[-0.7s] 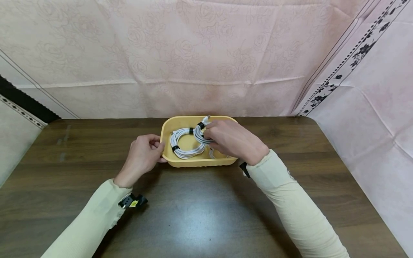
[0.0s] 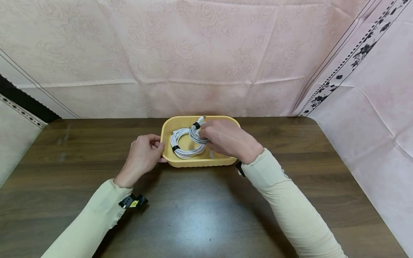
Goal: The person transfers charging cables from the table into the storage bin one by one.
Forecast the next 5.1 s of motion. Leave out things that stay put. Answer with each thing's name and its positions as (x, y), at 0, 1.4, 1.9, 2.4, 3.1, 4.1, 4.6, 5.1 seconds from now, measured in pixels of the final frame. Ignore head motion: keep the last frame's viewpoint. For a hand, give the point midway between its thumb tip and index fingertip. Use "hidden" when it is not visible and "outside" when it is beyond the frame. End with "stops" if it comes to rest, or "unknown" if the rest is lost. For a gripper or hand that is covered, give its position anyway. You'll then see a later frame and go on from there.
small coiled white charging cable with black strap: (199, 133) (194, 133) (191, 134) (189, 135) (186, 136) (184, 138) stops
right hand: (209, 143) (203, 144) (200, 145) (197, 146) (193, 147) (191, 147) stops

